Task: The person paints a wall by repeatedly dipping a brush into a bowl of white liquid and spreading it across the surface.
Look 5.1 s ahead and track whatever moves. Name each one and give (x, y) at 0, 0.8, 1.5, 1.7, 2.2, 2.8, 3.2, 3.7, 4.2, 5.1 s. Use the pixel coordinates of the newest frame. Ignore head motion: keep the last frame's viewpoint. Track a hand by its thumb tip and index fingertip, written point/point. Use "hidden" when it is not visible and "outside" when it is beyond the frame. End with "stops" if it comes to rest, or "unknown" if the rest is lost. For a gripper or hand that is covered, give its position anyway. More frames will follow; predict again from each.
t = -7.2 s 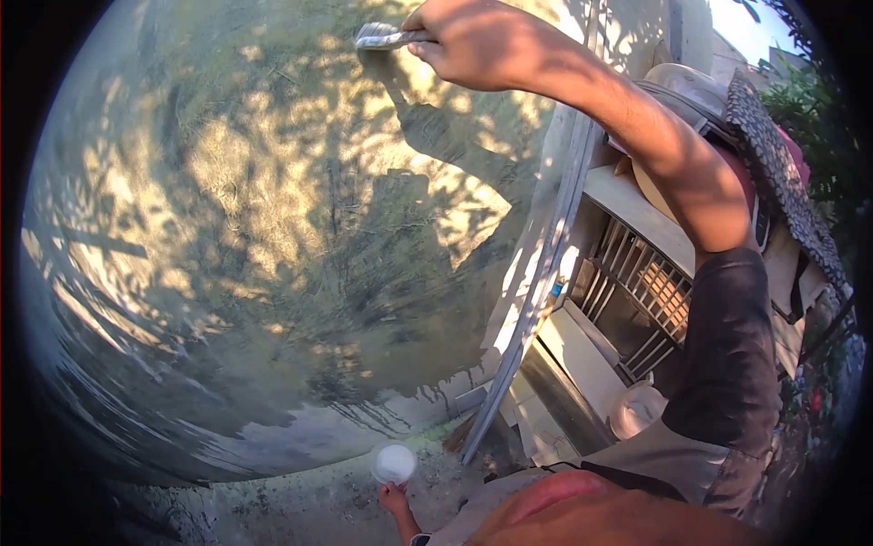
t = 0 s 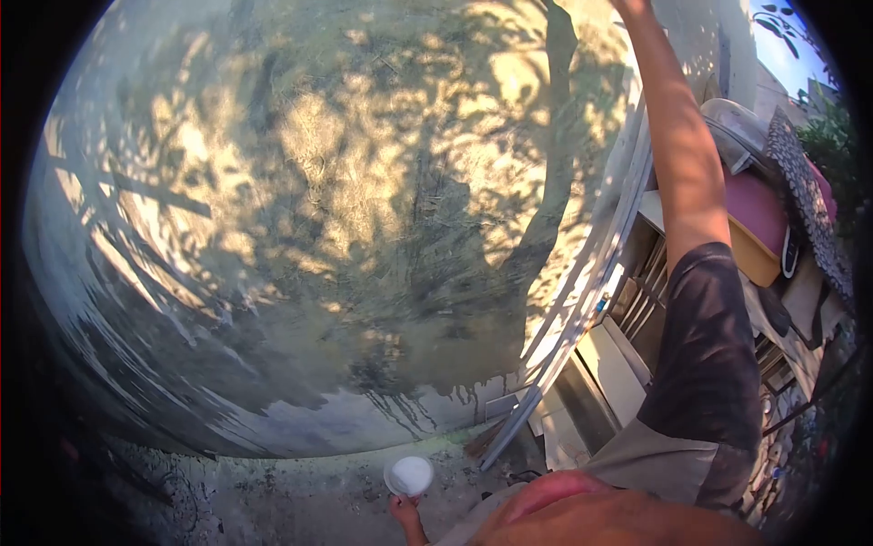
clear plastic bowl of white liquid: (408, 475) (413, 455) (435, 453) (436, 454) (429, 454) (420, 456) (401, 459) (400, 460) (417, 447) (435, 417)
paint-stained flat paintbrush: hidden (461, 413) (475, 436) (473, 440) (458, 452) (451, 471) (466, 456) (497, 412) (564, 317) (624, 174)
left hand: (402, 494)/(408, 495) (400, 473)/(407, 477) (419, 471)/(425, 471) (417, 473)/(423, 472) (413, 473)/(419, 479) (407, 474)/(413, 476) (392, 478)/(400, 480) (390, 479)/(397, 481) (404, 466)/(409, 472) (423, 436)/(430, 439)
right hand: outside (496, 402)/(497, 400) (492, 424)/(497, 424) (482, 434)/(488, 433) (472, 464)/(468, 456) (475, 482)/(471, 476) (484, 455)/(483, 448) (528, 430)/(515, 428) (565, 359)/(573, 346) (617, 188)/(630, 176)

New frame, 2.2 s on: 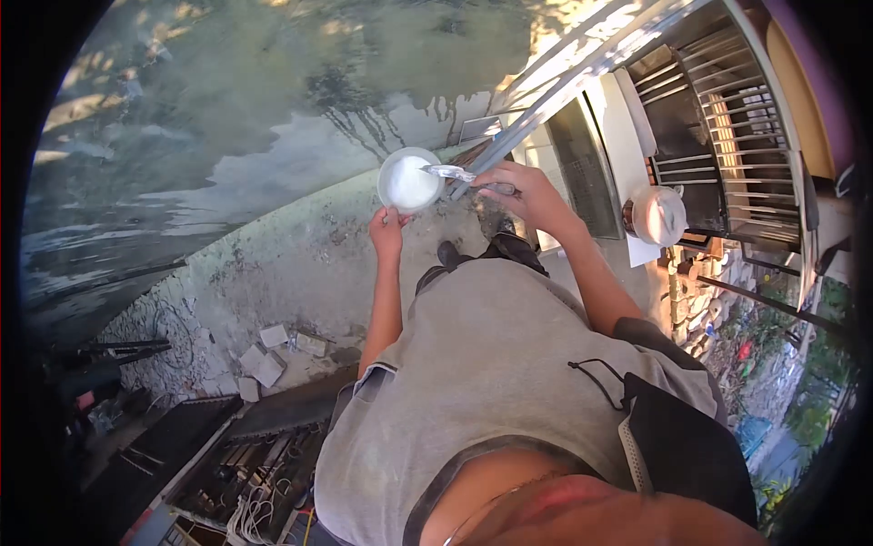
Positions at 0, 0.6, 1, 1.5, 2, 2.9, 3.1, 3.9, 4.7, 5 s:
clear plastic bowl of white liquid: (411, 180) (399, 184) (375, 191) (373, 192) (394, 172) (418, 132) (414, 130) (371, 142) stops
paint-stained flat paintbrush: (467, 177) (456, 206) (474, 184) (514, 127) (615, 39) hidden hidden outside (545, 54) outside
left hand: (391, 207)/(399, 215) (383, 210)/(391, 212) (365, 218)/(375, 219) (362, 219)/(371, 221) (379, 199)/(386, 207) (402, 157)/(411, 160) (397, 155)/(405, 160) (352, 165)/(358, 171) (344, 169)/(349, 176) (350, 168)/(357, 173)
right hand: (486, 197)/(481, 184) (490, 225)/(484, 216) (501, 185)/(498, 174) (554, 159)/(535, 154) (609, 87)/(617, 77) unknown

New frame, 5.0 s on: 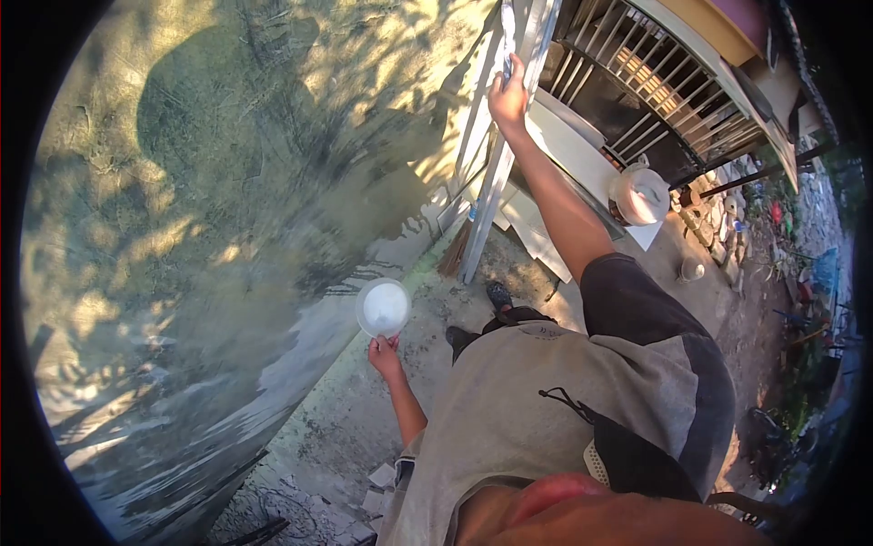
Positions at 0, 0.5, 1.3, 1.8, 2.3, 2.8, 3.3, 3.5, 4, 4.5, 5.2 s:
clear plastic bowl of white liquid: (382, 308) (389, 312) (394, 305) (396, 309) (396, 307) (398, 307) stops
paint-stained flat paintbrush: (507, 34) (468, 164) (481, 149) (451, 197) (484, 127) (491, 124) (479, 157) (490, 109) (482, 133) (464, 139) (471, 131)
left hand: (379, 336)/(387, 336) (387, 340)/(395, 344) (391, 332)/(399, 333) (395, 337)/(403, 337) (393, 334)/(402, 334) (394, 335)/(404, 339) stops
right hand: (498, 77)/(514, 60) (474, 204)/(480, 186) (479, 185)/(487, 170) (461, 223)/(460, 209) (470, 149)/(478, 140) (481, 150)/(495, 138) (471, 183)/(480, 169) (473, 130)/(489, 120) (468, 161)/(479, 153) (459, 175)/(468, 160) (465, 164)/(474, 149)

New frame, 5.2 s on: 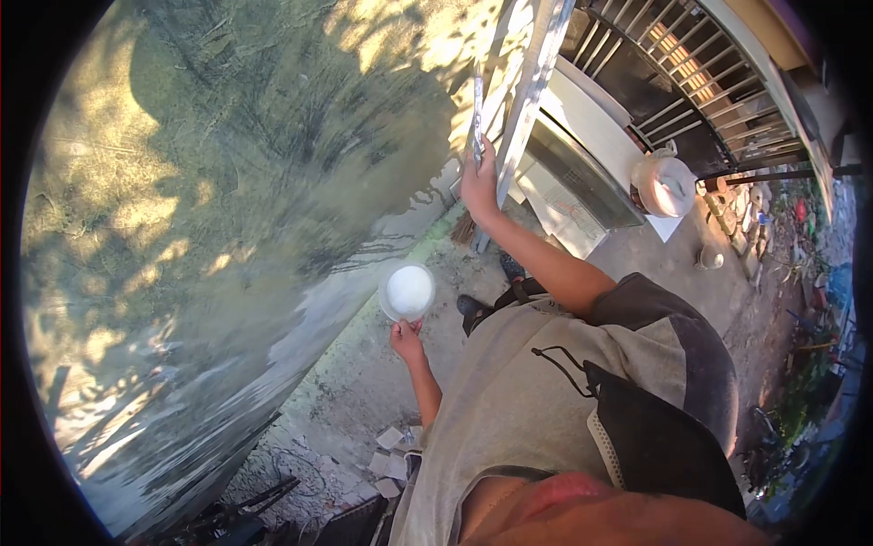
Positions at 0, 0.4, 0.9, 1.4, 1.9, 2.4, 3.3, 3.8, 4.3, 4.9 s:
clear plastic bowl of white liquid: (406, 291) (403, 292) (404, 292) (399, 299) (404, 300) (394, 293) (396, 300) (400, 307) (402, 305) (396, 377)
paint-stained flat paintbrush: (477, 112) (505, 55) (506, 55) (498, 89) (465, 89) (493, 35) (499, 43) (428, 120) (373, 262) (391, 344)
left hand: (402, 318)/(411, 322) (399, 319)/(408, 324) (400, 319)/(407, 319) (397, 327)/(405, 327) (403, 327)/(411, 332) (392, 322)/(400, 325) (393, 329)/(399, 328) (398, 334)/(406, 335) (407, 330)/(410, 324) (410, 392)/(415, 386)
right hand: (469, 150)/(481, 132) (485, 71)/(506, 65) (486, 72)/(506, 65) (484, 118)/(504, 104) (458, 140)/(472, 115) (468, 73)/(491, 56) (489, 64)/(487, 73) (428, 185)/(439, 197) (424, 265)/(430, 260) (414, 328)/(410, 319)

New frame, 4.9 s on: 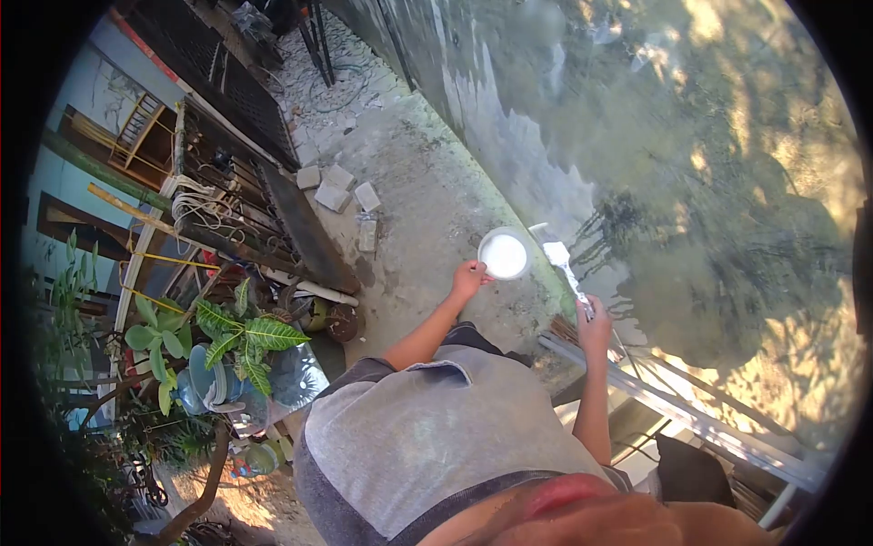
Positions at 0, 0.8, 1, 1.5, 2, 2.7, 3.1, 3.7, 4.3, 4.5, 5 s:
clear plastic bowl of white liquid: (503, 254) (428, 198) (407, 181) (395, 148) (402, 122) (404, 83) (425, 87) (482, 163) (521, 221) (526, 225) (522, 237)
paint-stained flat paintbrush: (567, 273) (432, 201) (411, 180) (407, 135) (419, 105) (408, 82) (485, 160) (609, 352) (600, 302) (575, 280) (622, 370)
left hand: (483, 263)/(487, 269) (407, 206)/(410, 213) (390, 190)/(393, 195) (378, 160)/(383, 164) (385, 131)/(389, 135) (385, 86)/(389, 91) (405, 89)/(402, 94) (461, 161)/(458, 166) (505, 217)/(508, 221) (509, 220)/(512, 225) (507, 231)/(510, 235)
right hand: (582, 302)/(587, 299) (443, 217)/(453, 212) (424, 195)/(433, 191) (420, 140)/(427, 137) (430, 111)/(437, 110) (405, 95)/(401, 106) (472, 174)/(464, 178) (596, 355)/(591, 353) (582, 309)/(586, 309) (568, 299)/(574, 296) (606, 368)/(609, 371)

